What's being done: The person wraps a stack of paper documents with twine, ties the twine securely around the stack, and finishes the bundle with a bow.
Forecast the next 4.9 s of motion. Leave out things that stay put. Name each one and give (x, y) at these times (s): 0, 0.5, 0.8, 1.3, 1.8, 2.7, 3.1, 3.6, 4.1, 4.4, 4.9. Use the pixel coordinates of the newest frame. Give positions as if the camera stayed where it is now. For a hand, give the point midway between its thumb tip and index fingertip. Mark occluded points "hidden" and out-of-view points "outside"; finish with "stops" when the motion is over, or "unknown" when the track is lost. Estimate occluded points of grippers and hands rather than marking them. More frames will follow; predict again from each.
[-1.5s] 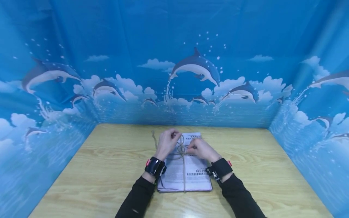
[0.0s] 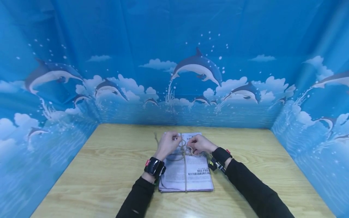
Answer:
left hand: (179, 140) (179, 148) (180, 152) (180, 153) (180, 154) (180, 158) (179, 159) (179, 155) (180, 156) (181, 159) (176, 156)
right hand: (186, 146) (186, 147) (187, 148) (186, 146) (186, 152) (194, 143) (195, 143) (191, 147) (188, 149) (189, 147) (191, 148)

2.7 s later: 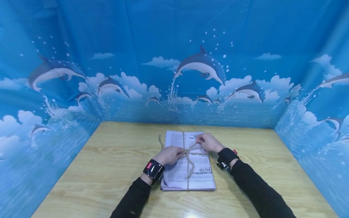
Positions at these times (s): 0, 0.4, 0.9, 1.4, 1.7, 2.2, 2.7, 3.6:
left hand: (182, 157) (181, 158) (182, 154) (183, 155) (183, 158) (179, 155) (169, 149) (156, 144)
right hand: (196, 142) (197, 143) (193, 146) (191, 148) (191, 146) (193, 147) (195, 145) (210, 143)

